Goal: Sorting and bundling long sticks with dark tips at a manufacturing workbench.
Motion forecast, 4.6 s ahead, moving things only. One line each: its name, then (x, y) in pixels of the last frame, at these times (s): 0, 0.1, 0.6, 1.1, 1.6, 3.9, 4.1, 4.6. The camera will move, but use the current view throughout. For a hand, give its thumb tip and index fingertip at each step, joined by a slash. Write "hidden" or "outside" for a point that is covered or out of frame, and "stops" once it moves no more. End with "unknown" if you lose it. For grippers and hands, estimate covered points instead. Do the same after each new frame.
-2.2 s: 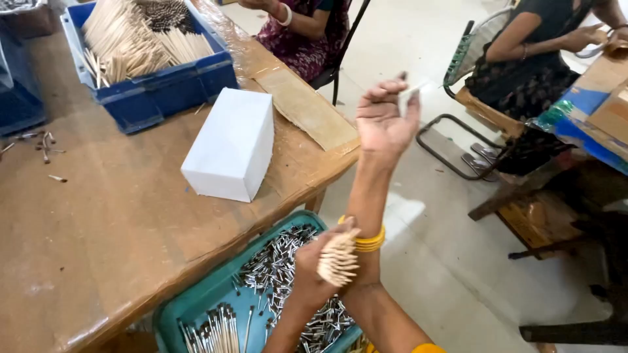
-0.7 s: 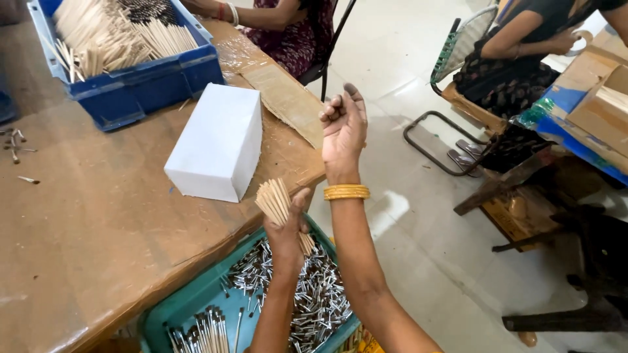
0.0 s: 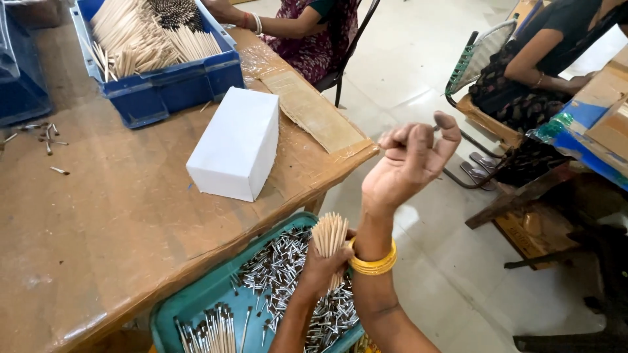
bundle of wooden sticks: (331, 245) (330, 252) (321, 227) (333, 250) (335, 262) (255, 331) (234, 322) (210, 349)
left hand: (352, 248)/(350, 235) (354, 262)/(354, 234) (354, 235)/(346, 204) (356, 266)/(349, 232) (364, 284)/(362, 255) (282, 327)/(274, 313) (248, 329)/(240, 315) (226, 343)/(224, 341)
right hand: (421, 129)/(442, 117) (435, 132)/(448, 119) (400, 138)/(405, 121) (401, 138)/(403, 123) (408, 143)/(408, 129) (258, 300)/(235, 311) (249, 291)/(241, 290) (230, 281)/(224, 279)

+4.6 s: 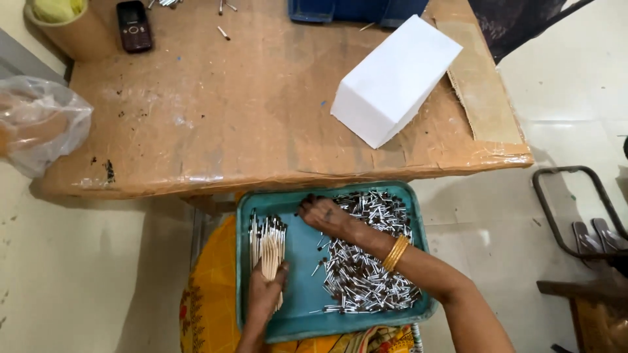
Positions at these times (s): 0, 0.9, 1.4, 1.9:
bundle of wooden sticks: (271, 261) (286, 257) (294, 249) (264, 258)
left hand: (286, 265)/(283, 262) (305, 253)/(309, 251) (304, 252)/(302, 247) (283, 252)/(281, 243)
right hand: (311, 217)/(306, 211) (333, 206)/(331, 211) (324, 215)/(323, 220) (308, 214)/(303, 207)

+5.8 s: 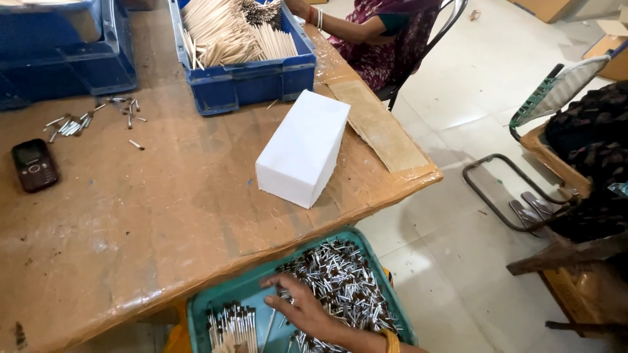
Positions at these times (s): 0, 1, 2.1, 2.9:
bundle of wooden sticks: hidden (275, 237) (250, 212) (244, 185)
right hand: (267, 304)/(264, 293) (242, 252)/(244, 239) (254, 199)/(239, 173) (248, 225)/(239, 198)

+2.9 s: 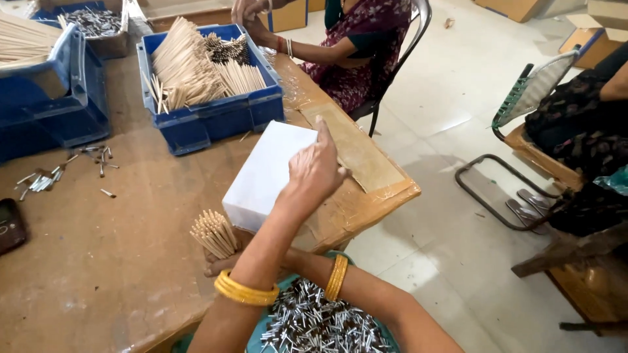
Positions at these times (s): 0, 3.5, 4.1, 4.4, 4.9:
bundle of wooden sticks: (216, 236) (184, 230) (184, 249) (184, 239) outside
left hand: (348, 174)/(313, 118) (216, 233)/(206, 228) (213, 244)/(207, 240) (209, 247)/(205, 250) outside
right hand: (223, 279)/(212, 251) (197, 280)/(184, 265) (196, 273)/(185, 240) (230, 342)/(219, 305) outside

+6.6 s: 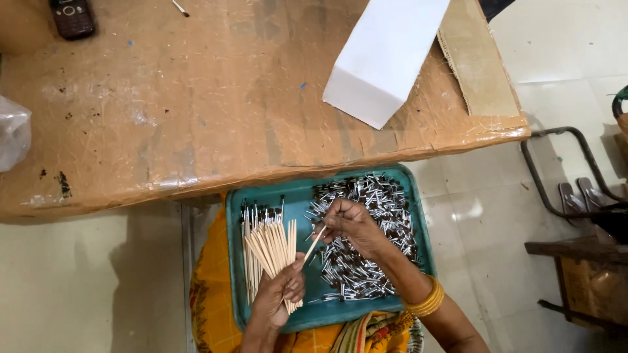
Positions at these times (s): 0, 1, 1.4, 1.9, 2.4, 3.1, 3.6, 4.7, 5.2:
bundle of wooden sticks: (276, 258) (260, 269) (271, 266) (305, 288) (285, 280) (268, 268) (302, 283) hidden hidden
left hand: (297, 264)/(302, 257) (278, 275)/(281, 272) (293, 268)/(298, 260) (302, 277)/(296, 261) (277, 283)/(277, 265) (289, 270)/(293, 265) (297, 283)/(295, 263) unknown
right hand: (329, 217)/(330, 221) (315, 204)/(317, 199) (321, 217)/(319, 222) (312, 230)/(314, 233) (297, 230)/(299, 239) (318, 216)/(317, 221) (313, 228)/(314, 231) (336, 218)/(330, 209) (331, 215)/(329, 216)

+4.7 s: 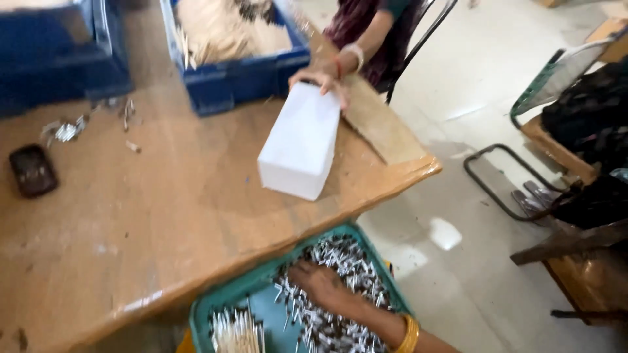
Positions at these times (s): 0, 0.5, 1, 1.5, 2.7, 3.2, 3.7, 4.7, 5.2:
bundle of wooden sticks: hidden hidden (255, 333) (288, 346) (258, 341) outside (241, 349) hidden hidden
right hand: (300, 284)/(292, 278) (290, 283)/(291, 285) (296, 286)/(298, 290) (284, 297)/(289, 299) (291, 278)/(293, 282) (278, 304)/(278, 299) (275, 285)/(275, 284) (283, 307)/(287, 308) (279, 292)/(283, 287)

